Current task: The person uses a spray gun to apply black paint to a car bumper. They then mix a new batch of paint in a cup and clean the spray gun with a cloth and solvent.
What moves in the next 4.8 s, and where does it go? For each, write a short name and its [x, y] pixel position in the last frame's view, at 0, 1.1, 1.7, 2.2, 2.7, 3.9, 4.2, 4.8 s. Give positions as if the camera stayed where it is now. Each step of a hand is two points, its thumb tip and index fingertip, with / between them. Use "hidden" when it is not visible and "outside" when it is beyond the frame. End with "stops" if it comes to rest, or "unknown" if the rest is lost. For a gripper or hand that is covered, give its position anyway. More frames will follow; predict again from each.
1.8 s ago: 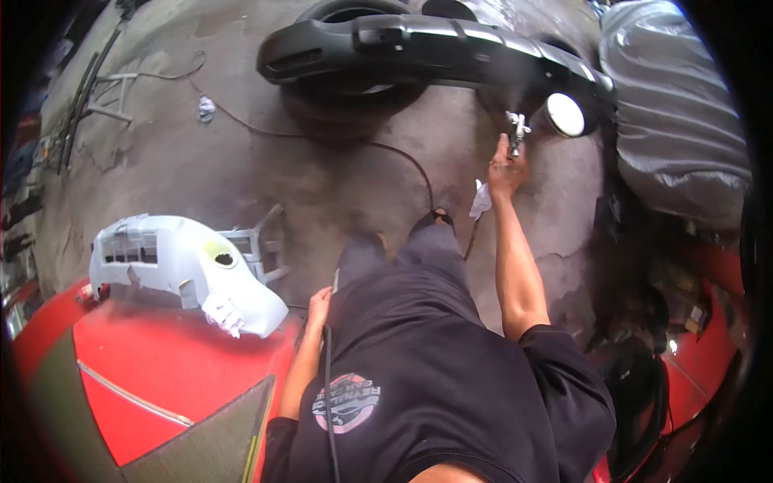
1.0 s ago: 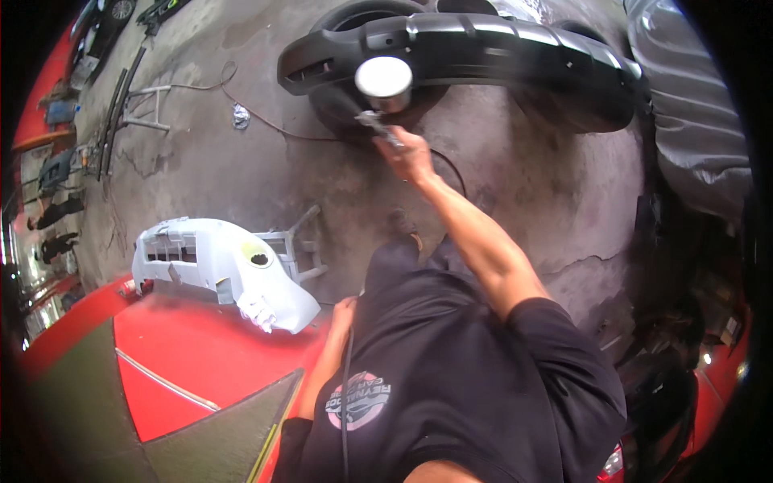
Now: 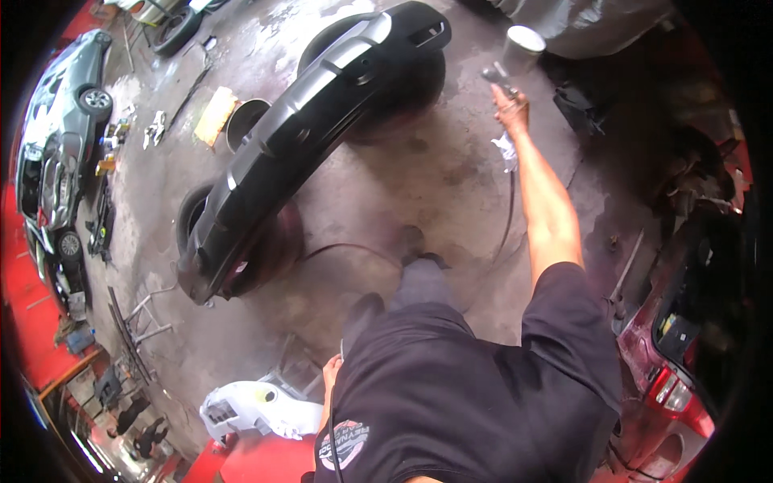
metal spray gun with paint cup: [507, 75] [371, 285] [371, 303] [377, 289] [375, 294] [363, 278] [349, 251] [326, 218]
round paint cup lid: [525, 39] [341, 280] [339, 312] [325, 327] [317, 328] [316, 280] [293, 246] [270, 215]
black air hose: [510, 217] [295, 288] [306, 280] [294, 286] [307, 282] [286, 280] [280, 269] [267, 250]
left hand: [338, 360]/[340, 355] [359, 302]/[318, 277] [357, 325]/[321, 298] [351, 336]/[304, 299] [340, 343]/[295, 313] [345, 295]/[301, 268] [321, 263]/[280, 229] [293, 229]/[258, 198]
right hand: [491, 87]/[494, 94] [404, 284]/[375, 273] [406, 292]/[375, 288] [411, 295]/[376, 284] [400, 297]/[378, 288] [404, 270]/[368, 264] [386, 249]/[360, 242] [374, 224]/[343, 216]

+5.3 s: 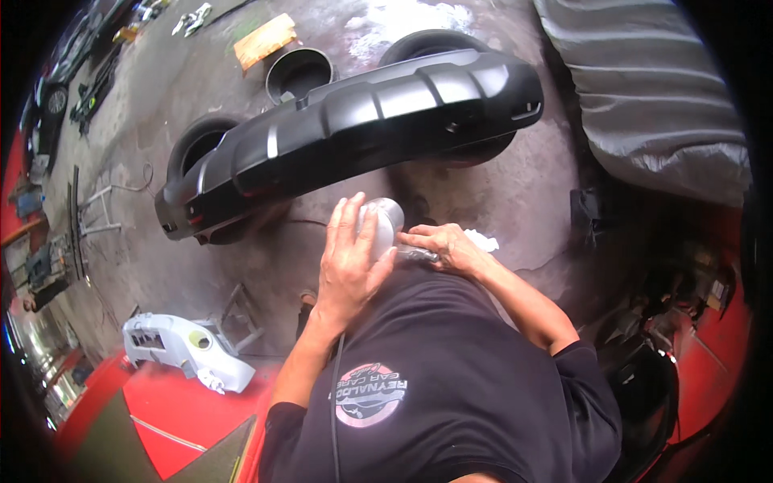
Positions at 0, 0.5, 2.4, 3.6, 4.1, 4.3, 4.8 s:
metal spray gun with paint cup: [399, 242] [427, 241] [432, 215] [497, 34] [295, 66] [372, 40] [575, 40]
round paint cup lid: [376, 231] [416, 236] [444, 159] outside [276, 22] outside [576, 5]
black air hose: [308, 222] hidden [485, 306] [536, 175] [434, 165] [490, 177] [558, 180]
left hand: [390, 250]/[371, 209] [427, 251]/[414, 208] [374, 261]/[356, 228] [541, 203]/[539, 189] [470, 200]/[467, 191] [501, 210]/[502, 196] [556, 206]/[551, 190]
right hand: [428, 261]/[396, 234] [451, 259]/[424, 236] [441, 251]/[434, 229] [482, 50]/[490, 56] [292, 98]/[299, 99] [366, 66]/[377, 71] [557, 47]/[568, 54]

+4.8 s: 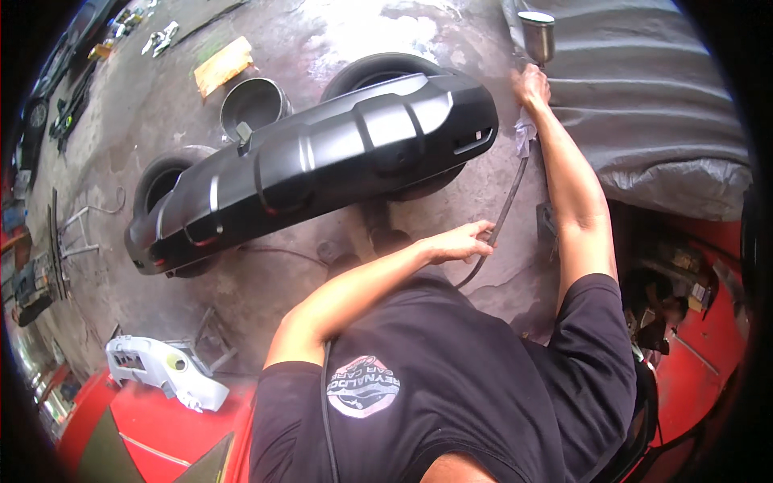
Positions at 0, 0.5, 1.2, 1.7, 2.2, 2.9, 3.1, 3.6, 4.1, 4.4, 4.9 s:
metal spray gun with paint cup: [533, 58] [308, 71] [117, 191] [269, 93] [504, 49] [213, 131] [148, 165] [104, 214] [153, 159] [112, 236] [188, 176]
round paint cup lid: [536, 17] [298, 25] [270, 36] [249, 46] [507, 4] [189, 89] [175, 98] [147, 120] [127, 138] [87, 213] [158, 130]
black air hose: [501, 220] [398, 252] [229, 283] [364, 271] [485, 260] [318, 288] [252, 286] [190, 290] [240, 282] [214, 306] [315, 302]
left hand: [492, 253]/[493, 230] [403, 304]/[419, 277] [258, 314]/[267, 283] [366, 324]/[388, 303] [457, 313]/[471, 278] [337, 343]/[356, 309] [281, 336]/[291, 305] [204, 325]/[214, 291] [265, 335]/[276, 307] [248, 336]/[259, 307] [333, 330]/[346, 300]
right hand: [510, 68]/[524, 74] [298, 100]/[316, 103] [119, 215]/[127, 214] [264, 123]/[277, 116] [483, 72]/[498, 77] [208, 159]/[226, 154] [151, 197]/[166, 188] [107, 237]/[115, 232] [158, 187]/[171, 180] [117, 260]/[127, 247] [187, 204]/[204, 198]

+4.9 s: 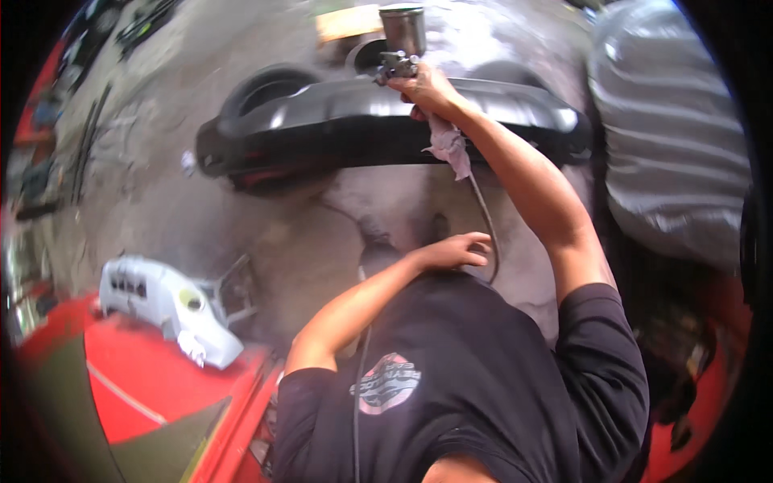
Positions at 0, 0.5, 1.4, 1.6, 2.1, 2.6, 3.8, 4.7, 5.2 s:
metal spray gun with paint cup: [400, 60] [615, 121] [445, 100] [325, 113] [321, 165] [590, 187] [358, 205] [366, 206] [561, 224]
round paint cup lid: [401, 6] [631, 89] [460, 38] [314, 46] [309, 100] [625, 158] [369, 159] [381, 160] [588, 203]
black air hose: [488, 223] [585, 267] [484, 277] [430, 262] [349, 259] [547, 314] [421, 317] [409, 302] [520, 347]
left hand: [481, 264]/[490, 241] [385, 270]/[378, 258] [357, 292]/[354, 287] [339, 308]/[338, 302] [347, 301]/[347, 298] [364, 296]/[367, 294] [334, 328]/[336, 324] [321, 336]/[326, 331] [353, 305]/[354, 302]
right hand: [385, 83]/[398, 90] [601, 131]/[601, 142] [427, 125]/[437, 135] [311, 142]/[328, 141] [322, 198]/[328, 182] [574, 197]/[569, 207] [356, 231]/[360, 219] [359, 225]/[369, 223] [549, 234]/[550, 233]

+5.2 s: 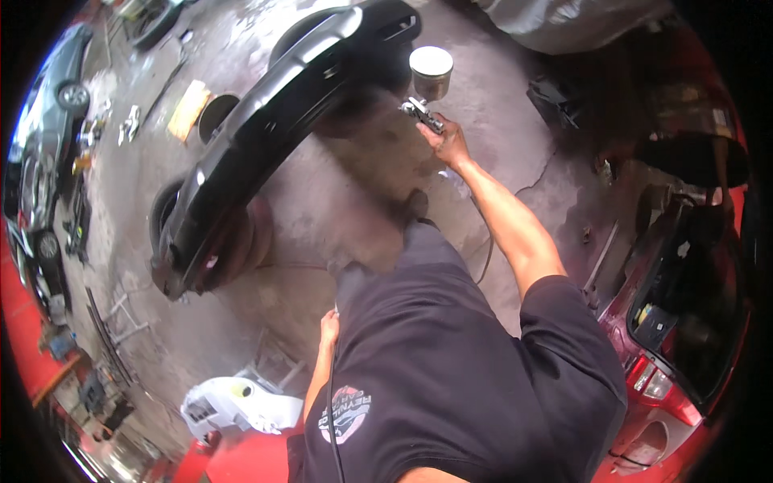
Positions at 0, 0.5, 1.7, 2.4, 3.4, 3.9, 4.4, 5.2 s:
metal spray gun with paint cup: [424, 105] [479, 58] [468, 64] [482, 65] [469, 31] [443, 4] outside outside
round paint cup lid: [431, 60] [495, 24] [472, 44] [466, 37] [467, 12] outside outside outside
black air hose: [488, 256] [514, 185] [521, 118] [529, 103] [509, 65] [487, 49] [490, 1] [480, 14]
left hand: [336, 313]/[338, 309] [358, 257]/[360, 258] [447, 172]/[417, 153] [499, 165]/[473, 141] [481, 140]/[455, 120] [477, 128]/[451, 112] [483, 120]/[457, 114] [511, 81]/[493, 89]
right hand: [419, 125]/[424, 122] [471, 72]/[475, 66] [476, 75]/[471, 72] [494, 75]/[481, 69] [479, 42]/[473, 39] [446, 8]/[447, 15] outside outside

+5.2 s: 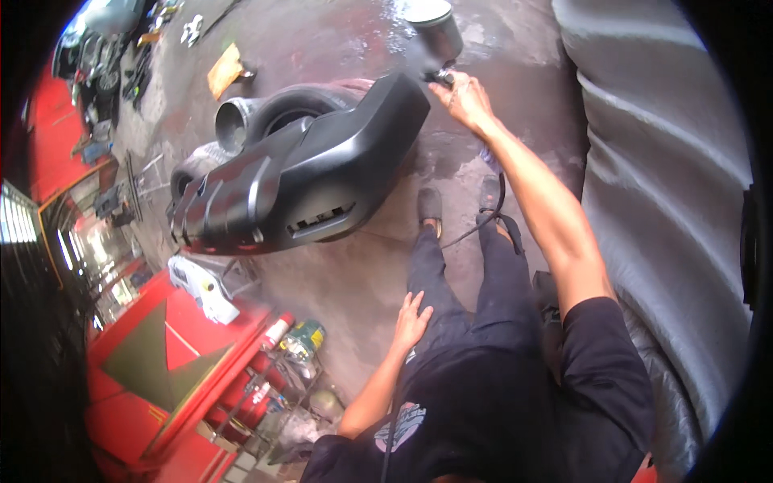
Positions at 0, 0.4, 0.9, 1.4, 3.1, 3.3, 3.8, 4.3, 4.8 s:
metal spray gun with paint cup: [441, 68] [320, 146] [499, 84] [290, 254] [342, 291] [378, 254] [338, 232] [246, 254] [178, 255]
round paint cup lid: [425, 10] [288, 82] [505, 34] [246, 201] [319, 282] [369, 239] [320, 209] [226, 245] [162, 245]
black air hose: [488, 217] [452, 243] [478, 197] [436, 268] [381, 330] [430, 329] [309, 263] [265, 272] [211, 286]
left hand: [430, 310]/[419, 293] [423, 319]/[414, 305] [417, 337]/[409, 325] [419, 324]/[420, 313] [415, 362]/[416, 355] [414, 358]/[415, 351] [329, 350]/[335, 345] [284, 339]/[286, 334] [250, 317]/[251, 312]
right hand: [430, 87]/[440, 78] [332, 176]/[331, 160] [484, 99]/[497, 97] [312, 284]/[316, 264] [347, 304]/[350, 287] [372, 267]/[390, 260] [332, 247]/[357, 238] [249, 263]/[258, 255] [183, 263]/[185, 259]

